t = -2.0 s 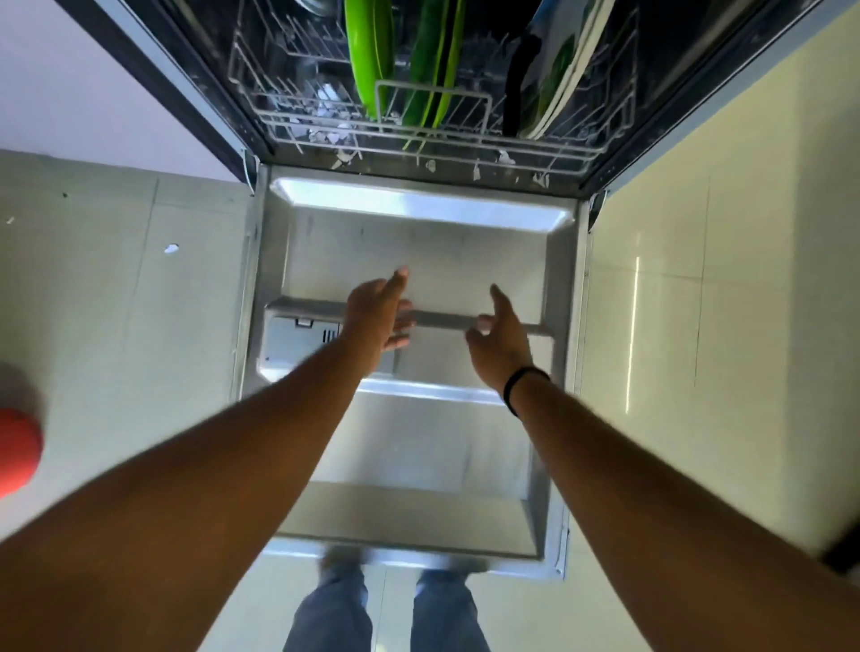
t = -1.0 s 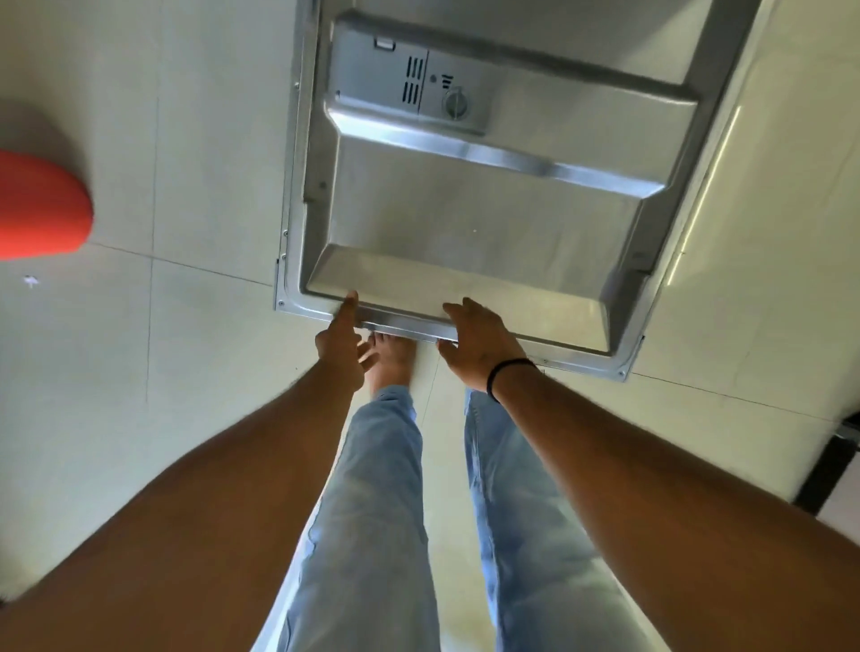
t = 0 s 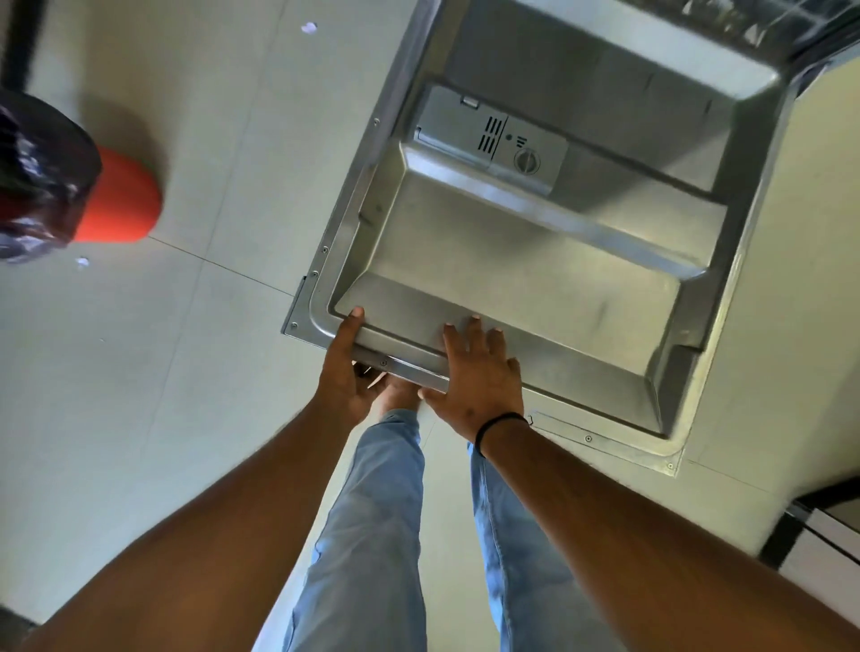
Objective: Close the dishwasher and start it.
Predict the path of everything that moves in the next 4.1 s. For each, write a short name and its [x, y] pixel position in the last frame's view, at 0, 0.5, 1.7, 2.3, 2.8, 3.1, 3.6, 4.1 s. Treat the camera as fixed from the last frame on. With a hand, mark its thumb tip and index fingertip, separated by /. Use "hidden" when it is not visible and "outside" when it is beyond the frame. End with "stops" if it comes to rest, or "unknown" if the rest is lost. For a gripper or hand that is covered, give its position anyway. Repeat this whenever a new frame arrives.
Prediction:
stainless steel dishwasher door: [544, 229] [620, 206] outside outside outside outside outside outside
left hand: [366, 314]/[373, 325] [341, 160]/[373, 234] unknown
right hand: [420, 386]/[450, 322] [488, 377]/[552, 230] unknown

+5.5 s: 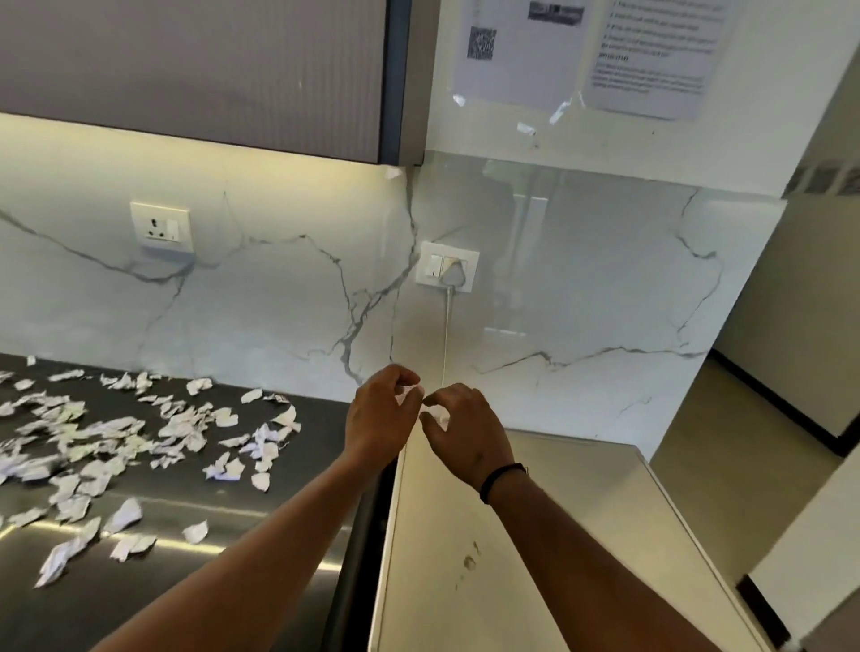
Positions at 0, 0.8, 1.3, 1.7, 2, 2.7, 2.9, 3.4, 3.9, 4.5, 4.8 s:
left hand: [418, 387]/[415, 379] [409, 295]/[415, 241] [415, 298]/[434, 219] [418, 303]/[431, 220] [418, 302]/[430, 220] [437, 347]/[443, 276] [463, 397]/[455, 338] outside outside outside outside
right hand: [423, 411]/[426, 401] [414, 328]/[421, 300] [425, 304]/[434, 277] [406, 320]/[425, 282] [401, 321]/[426, 280] [457, 382]/[474, 345] [473, 425]/[490, 384] outside outside outside outside

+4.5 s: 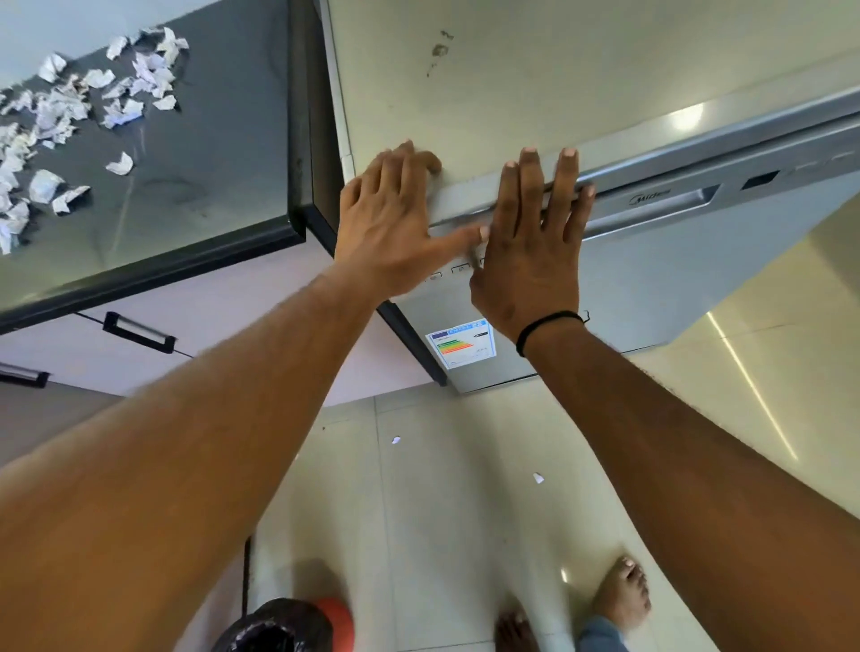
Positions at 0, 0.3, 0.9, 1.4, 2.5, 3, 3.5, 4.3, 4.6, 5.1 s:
left hand: [483, 225]/[433, 172] [443, 174]/[427, 155] [445, 174]/[434, 132] [447, 174]/[434, 132] [446, 173]/[436, 132] [447, 173]/[435, 132] [447, 173]/[434, 132] [447, 173]/[432, 131] [449, 173]/[431, 132] [453, 178]/[431, 125]
right hand: [494, 259]/[519, 169] [481, 247]/[515, 169] [421, 359]/[445, 293] [407, 347]/[438, 282] [411, 392]/[458, 333] [418, 385]/[473, 329] [425, 366]/[478, 308] [474, 180]/[476, 193] [467, 166]/[483, 181] [468, 174]/[455, 138]

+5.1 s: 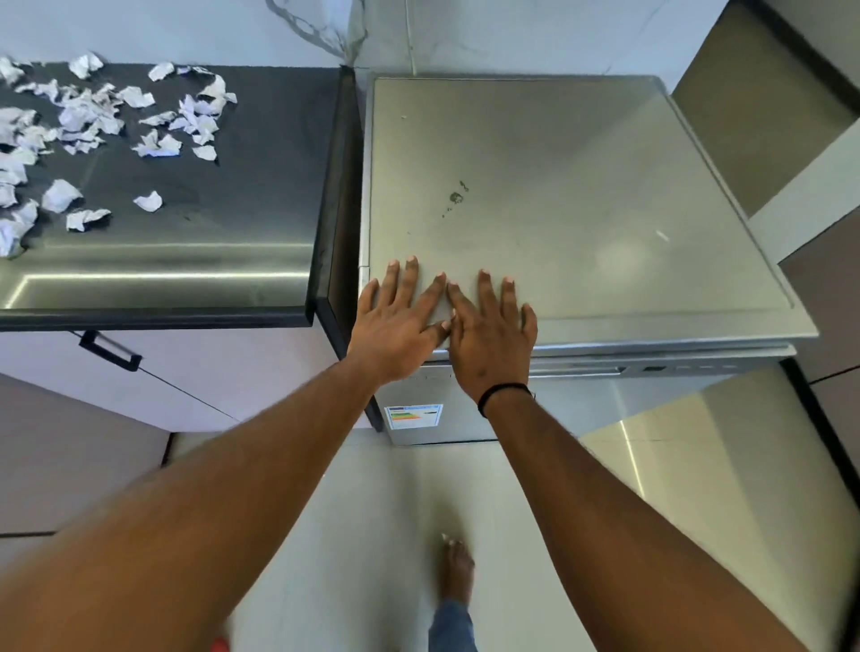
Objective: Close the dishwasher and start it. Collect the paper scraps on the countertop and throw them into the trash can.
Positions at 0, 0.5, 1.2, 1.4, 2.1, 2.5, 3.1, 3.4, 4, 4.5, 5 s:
bunch of torn white paper scraps: [74, 132] [74, 132] [74, 132] [74, 132] [74, 132] [74, 132] outside outside outside [19, 141] [17, 141]
left hand: [448, 318]/[440, 269] [435, 321]/[430, 265] [140, 263]/[145, 253] [88, 263]/[91, 250] [80, 271]/[71, 231] [83, 267]/[71, 217] [91, 268]/[54, 208] [93, 269]/[53, 206] [82, 253]/[48, 201] [61, 201]/outside [54, 188]/outside
right hand: [459, 317]/[455, 283] [442, 283]/[445, 282] [190, 250]/[197, 231] [115, 250]/[124, 233] [113, 246]/[114, 242] [119, 225]/[123, 202] [121, 163]/[127, 125] [115, 190]/[111, 160] [98, 185]/[96, 156] [172, 117]/[200, 93] [120, 111]/[149, 93]

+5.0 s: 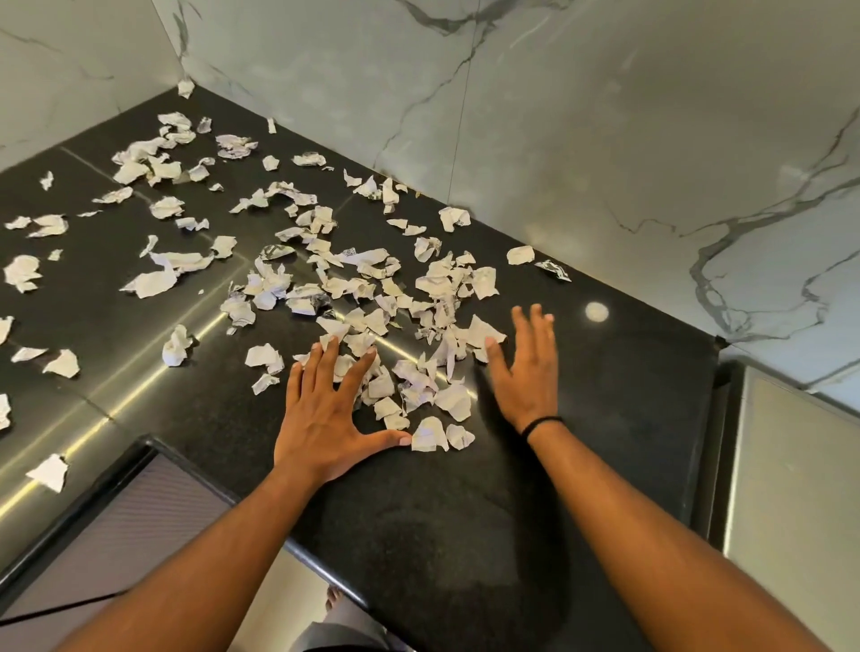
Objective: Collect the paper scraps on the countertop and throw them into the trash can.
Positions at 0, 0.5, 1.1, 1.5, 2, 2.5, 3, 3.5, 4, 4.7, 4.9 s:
bunch of torn white paper scraps: [383, 316] [381, 323] [382, 329] [382, 326] [368, 338] [381, 346] [369, 341] [340, 342] [330, 343] [354, 349] [358, 349]
left hand: [410, 433]/[368, 345] [411, 428]/[370, 348] [410, 427]/[370, 347] [410, 428]/[368, 346] [408, 424]/[366, 346] [408, 425]/[367, 347] [409, 426]/[365, 351] [378, 443]/[345, 364] [316, 306]/[298, 267] [313, 302]/[307, 272] [315, 301]/[307, 268]
right hand: [492, 337]/[519, 311] [470, 316]/[483, 304] [451, 297]/[457, 276] [440, 277]/[459, 250] [397, 318]/[394, 297] [413, 247]/[425, 228] [396, 315]/[394, 293] [374, 334]/[383, 311] [359, 333]/[365, 311] [353, 232]/[375, 206] [353, 200]/[375, 177]

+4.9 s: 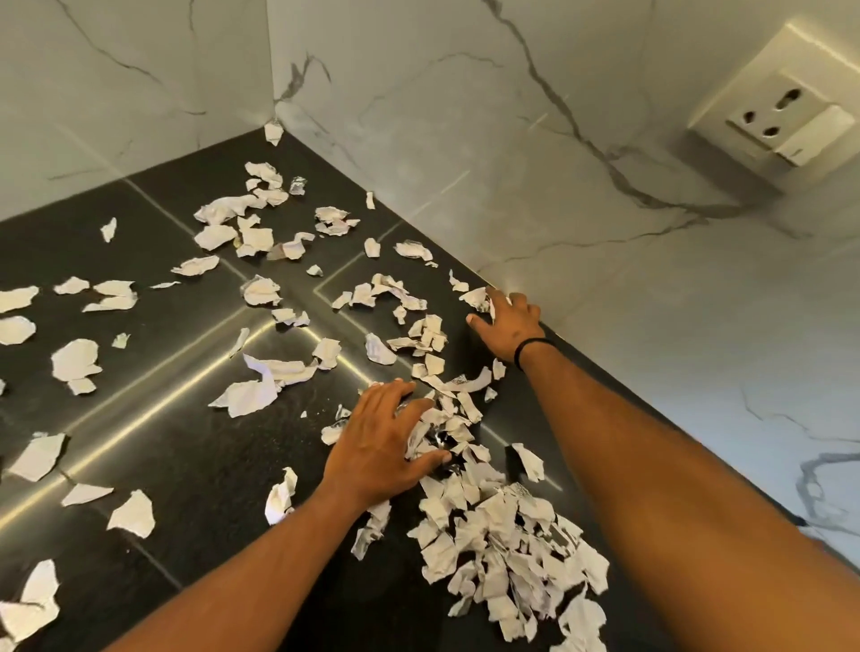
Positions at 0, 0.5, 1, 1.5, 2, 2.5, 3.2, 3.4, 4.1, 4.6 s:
bunch of torn white paper scraps: [490, 518] [485, 527] [481, 525] [486, 507] [476, 521] [483, 499] [442, 455] [440, 458] [435, 443] [434, 434]
left hand: [446, 453]/[428, 400] [446, 450]/[424, 392] [436, 440]/[424, 393] [432, 432]/[423, 390] [421, 427]/[414, 385] [413, 419]/[413, 386] [422, 273]/[433, 256] [408, 293]/[423, 273] [371, 240]/[376, 220] [389, 247]/[399, 236]
right hand: [469, 317]/[489, 291] [474, 366]/[477, 347] [476, 359]/[480, 343] [434, 290]/[452, 275] [419, 380]/[408, 363] [407, 321]/[463, 295] [389, 328]/[457, 289] stops

